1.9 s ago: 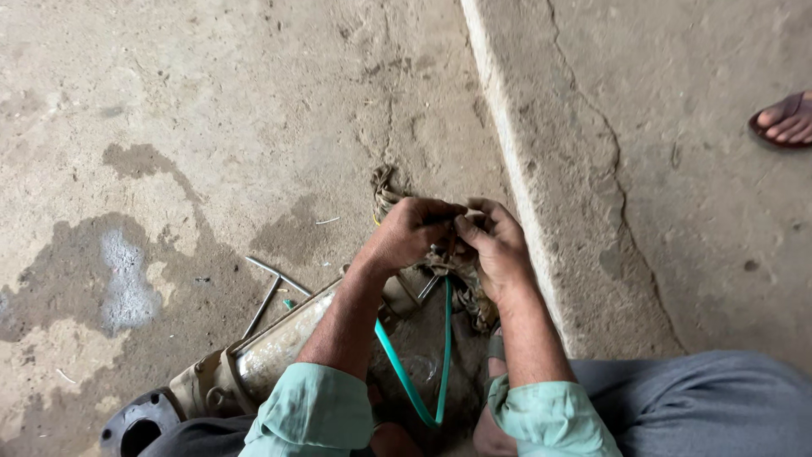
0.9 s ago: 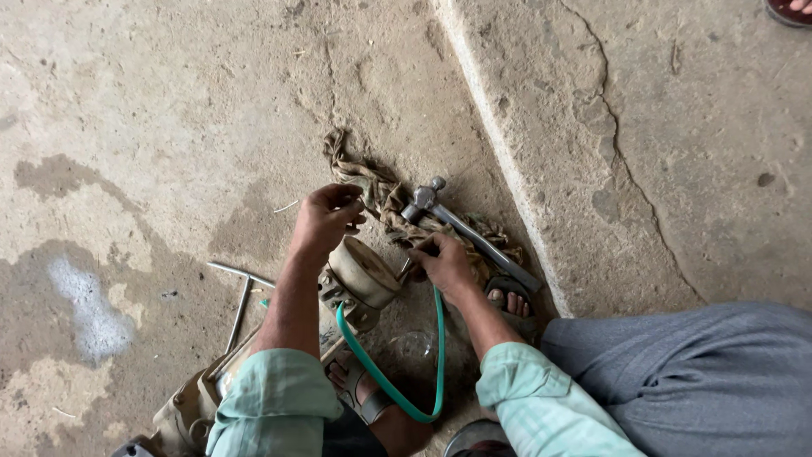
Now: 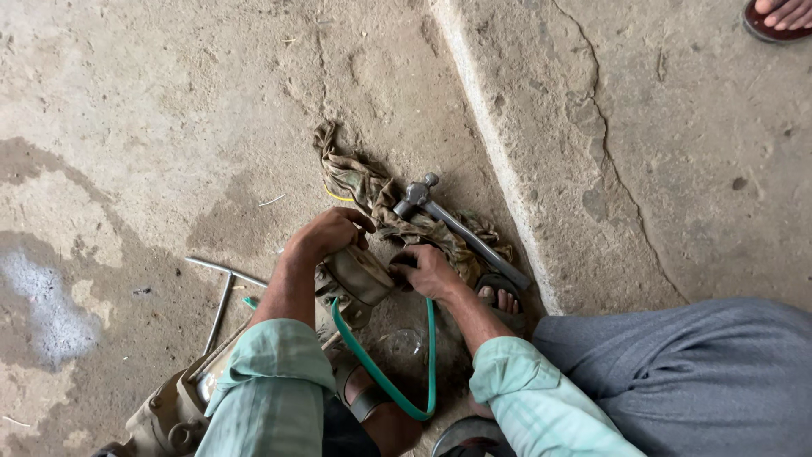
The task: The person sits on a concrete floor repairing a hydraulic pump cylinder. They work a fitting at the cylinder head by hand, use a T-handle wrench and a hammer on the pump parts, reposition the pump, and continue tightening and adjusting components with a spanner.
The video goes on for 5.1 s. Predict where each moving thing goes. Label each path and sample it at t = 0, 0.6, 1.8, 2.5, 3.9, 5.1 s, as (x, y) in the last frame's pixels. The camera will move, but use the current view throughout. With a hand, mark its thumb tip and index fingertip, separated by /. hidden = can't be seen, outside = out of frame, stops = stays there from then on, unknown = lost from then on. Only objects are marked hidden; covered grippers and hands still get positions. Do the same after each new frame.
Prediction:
left hand: (352, 236)/(374, 231) (352, 222)/(361, 211) (366, 205)/(362, 193) (374, 227)/(378, 220) (364, 245)/(355, 233) (361, 235)/(358, 230)
right hand: (392, 270)/(392, 266) (389, 262)/(392, 261) (387, 259)/(400, 268) (387, 270)/(406, 279) (385, 268)/(399, 280) (385, 267)/(394, 274)

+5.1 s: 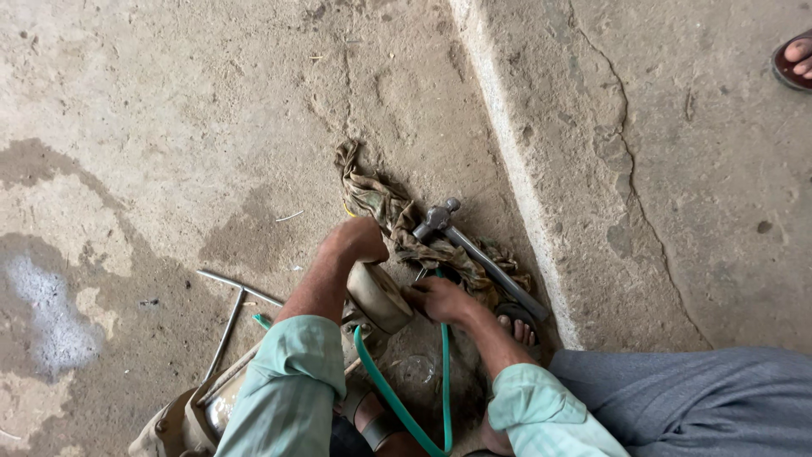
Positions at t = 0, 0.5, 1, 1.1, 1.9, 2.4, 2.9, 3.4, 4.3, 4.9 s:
steel T-handle socket wrench: (228, 331) (228, 331) (228, 331) (228, 331) (228, 331) (228, 331) (228, 331) (228, 331) (228, 331) (243, 318)
left hand: (374, 254)/(370, 248) (380, 250)/(369, 246) (377, 261)/(367, 248) (377, 256)/(369, 248) (376, 254)/(371, 244) (377, 247)/(373, 240) (378, 244)/(373, 238) (383, 252)/(369, 244) (146, 254)/(129, 243) (252, 294)/(238, 294)
right hand: (398, 289)/(406, 296) (395, 285)/(413, 306) (400, 286)/(412, 301) (401, 288)/(405, 294) (404, 282)/(420, 313) (412, 285)/(412, 310) (410, 282)/(411, 304) (405, 275)/(395, 278) (432, 270)/(419, 280) (462, 244)/(466, 266)

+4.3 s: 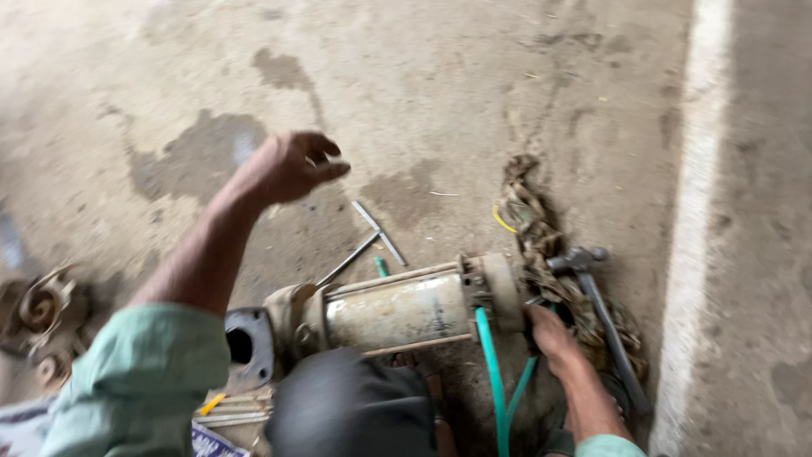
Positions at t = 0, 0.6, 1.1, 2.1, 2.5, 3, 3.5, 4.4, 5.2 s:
steel T-handle socket wrench: (348, 260) (355, 257) (353, 253) (624, 280) (625, 286) (627, 293) (625, 281) (620, 294) (621, 290)
left hand: (346, 167)/(333, 155) (372, 241)/(360, 236) (380, 252)/(367, 244) (687, 286)/(685, 276) (682, 276)/(702, 246) (671, 285)/(692, 264) (662, 277)/(689, 251) (647, 281)/(659, 275) (640, 274)/(643, 275)
right hand: (529, 306)/(511, 308) (574, 297)/(564, 320) (577, 301)/(574, 309) (726, 294)/(717, 279) (729, 270)/(720, 251) (720, 283)/(706, 263) (715, 264)/(703, 236) (703, 261)/(680, 233) (697, 257)/(703, 245)

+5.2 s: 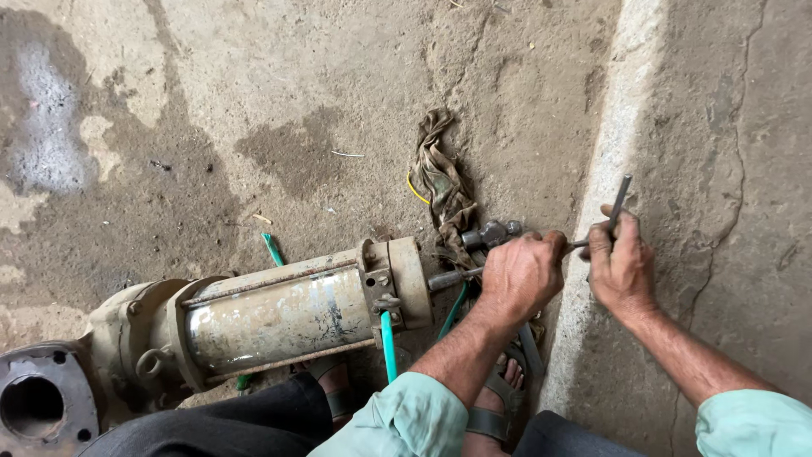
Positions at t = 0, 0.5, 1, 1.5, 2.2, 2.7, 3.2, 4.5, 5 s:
steel T-handle socket wrench: (530, 259) (530, 254) (526, 254) (521, 245) (516, 232) (510, 233) (517, 229) (501, 226) (526, 280)
left hand: (550, 249)/(552, 248) (560, 246)/(561, 239) (557, 247)/(548, 244) (534, 245)/(541, 232) (523, 237)/(541, 222) (521, 232)/(530, 217) (525, 222)/(515, 224) (518, 223)/(505, 226) (545, 284)/(534, 280)
right hand: (600, 229)/(605, 215) (628, 203)/(614, 171) (582, 204)/(593, 252) (576, 199)/(571, 227) (574, 210)/(574, 204) (567, 190)/(576, 176) (568, 188)/(571, 215) (593, 208)/(565, 186) (576, 266)/(574, 256)

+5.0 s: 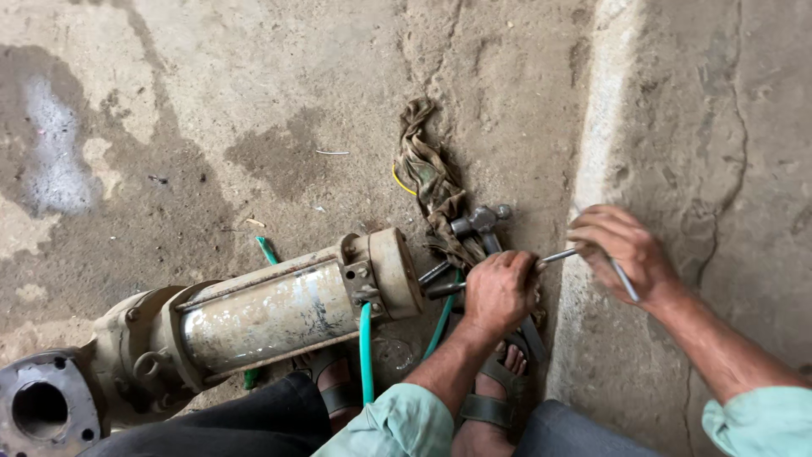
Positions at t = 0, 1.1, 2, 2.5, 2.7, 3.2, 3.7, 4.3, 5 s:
steel T-handle socket wrench: (523, 265) (521, 269) (513, 258) (503, 258) (515, 259) (529, 260) (528, 256) (521, 262) (646, 296)
left hand: (543, 268)/(531, 264) (540, 264)/(529, 266) (528, 256)/(521, 255) (511, 255)/(510, 253) (536, 255)/(527, 259) (542, 253)/(528, 265) (530, 257)/(518, 263) (512, 279)/(517, 253) (208, 188)/(194, 155)
right hand: (572, 247)/(571, 237) (577, 216)/(594, 204) (547, 204)/(570, 183) (522, 205)/(545, 183) (552, 185)/(574, 170) (608, 219)/(588, 206) (588, 213)/(598, 238) (585, 205)/(584, 237) unknown

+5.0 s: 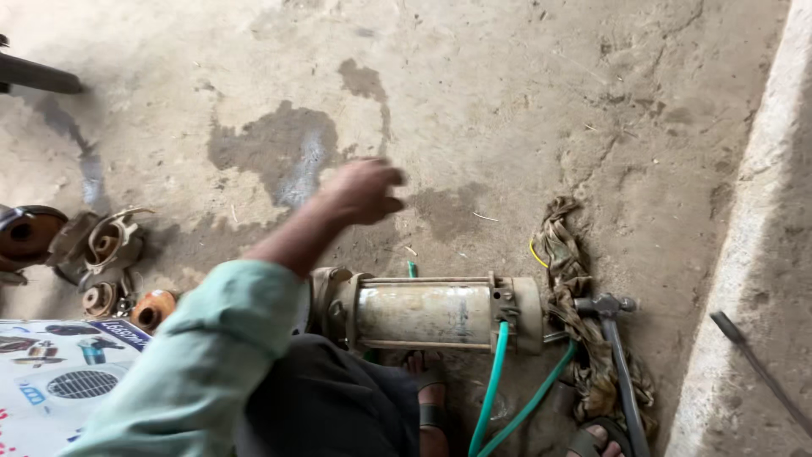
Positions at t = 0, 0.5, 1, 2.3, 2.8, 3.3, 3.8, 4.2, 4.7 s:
steel ball-peen hammer: (620, 368) (620, 368) (609, 363) (564, 350) (576, 350) (568, 354) (570, 391) (572, 411) (655, 376)
left hand: (404, 209)/(401, 188) (306, 263)/(297, 263) (298, 257)/(285, 257) (298, 255)/(286, 256) (296, 255)/(285, 256) (295, 254)/(283, 256) (291, 255)/(279, 259) (293, 258)/(279, 262) (323, 343)/(310, 332)

